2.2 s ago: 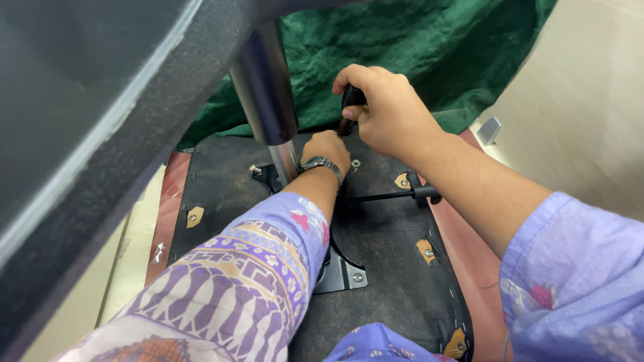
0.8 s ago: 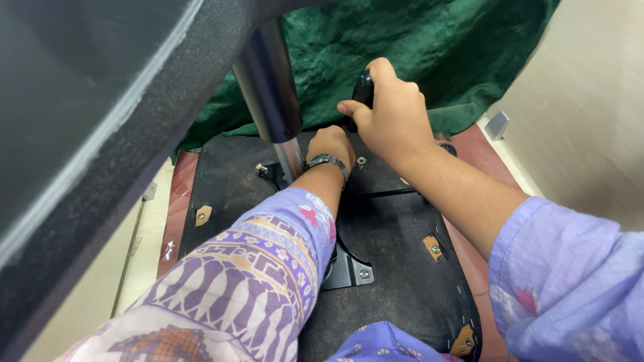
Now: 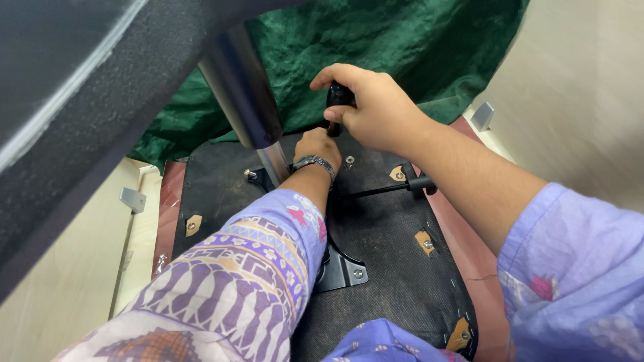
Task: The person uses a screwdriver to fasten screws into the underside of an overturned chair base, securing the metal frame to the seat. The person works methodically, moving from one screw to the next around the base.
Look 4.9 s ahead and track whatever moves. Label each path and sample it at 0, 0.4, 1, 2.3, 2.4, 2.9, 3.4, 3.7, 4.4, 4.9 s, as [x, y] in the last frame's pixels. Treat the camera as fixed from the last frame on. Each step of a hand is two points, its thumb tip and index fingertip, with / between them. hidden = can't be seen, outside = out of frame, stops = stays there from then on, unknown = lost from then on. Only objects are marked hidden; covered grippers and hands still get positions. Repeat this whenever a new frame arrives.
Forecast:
black-handled screwdriver: [337, 107] [346, 105] [342, 100] [363, 98] [362, 99] [384, 100] [396, 125] [393, 126] [402, 134] [392, 115]
left hand: [330, 140]/[331, 143] [328, 146]/[326, 147] [328, 154]/[324, 150] [325, 149]/[318, 147] [324, 151]/[319, 149] [325, 151]/[326, 151] [328, 158]/[321, 153] [328, 158]/[321, 157] [323, 146]/[317, 147] [324, 148]/[322, 146]
right hand: [325, 115]/[317, 87] [338, 113]/[331, 100] [329, 107]/[327, 85] [355, 98]/[365, 75] [351, 100]/[359, 81] [378, 90]/[387, 73] [394, 111]/[409, 100] [393, 117]/[408, 107] [407, 117]/[422, 105] [392, 92]/[410, 82]

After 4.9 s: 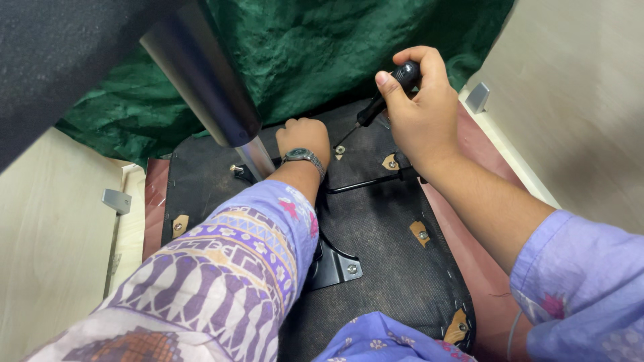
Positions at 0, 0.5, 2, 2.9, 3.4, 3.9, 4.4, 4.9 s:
black-handled screwdriver: [382, 99] [387, 113] [384, 87] [362, 92] [356, 89] [349, 86] [348, 89] [338, 88]
left hand: [316, 138]/[314, 136] [323, 150]/[315, 145] [327, 143]/[321, 140] [315, 136]/[314, 135] [315, 137]/[314, 136] [314, 137]/[314, 135] [315, 139]/[314, 137] [332, 139]/[327, 137]
right hand: [381, 75]/[400, 63] [385, 93]/[404, 82] [381, 64]/[397, 51] [358, 73]/[374, 58] [348, 72]/[363, 53] [339, 80]/[346, 61] [341, 88]/[340, 70] [323, 87]/[332, 63]

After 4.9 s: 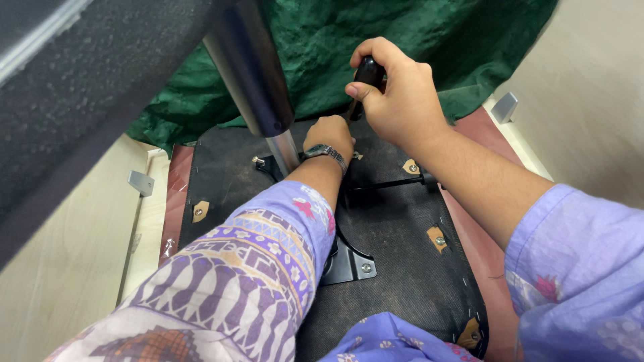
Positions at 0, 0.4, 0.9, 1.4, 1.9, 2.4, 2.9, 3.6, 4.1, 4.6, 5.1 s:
black-handled screwdriver: [362, 88] [385, 89] [368, 87] [378, 87] [367, 89] [367, 88] [369, 83] stops
left hand: [349, 139]/[343, 137] [340, 135]/[342, 136] [340, 134]/[341, 136] [337, 136]/[338, 138] [344, 131]/[347, 133] [346, 134]/[348, 132] [344, 138]/[345, 134] [347, 134]/[347, 135] [360, 125]/[352, 133] stops
right hand: [347, 87]/[358, 63] [367, 76]/[392, 61] [353, 92]/[364, 69] [360, 85]/[382, 63] [350, 91]/[363, 63] [349, 89]/[368, 61] [365, 81]/[360, 26] [352, 78]/[369, 54] [359, 76]/[374, 51] [358, 79]/[362, 51] [358, 77]/[367, 50]

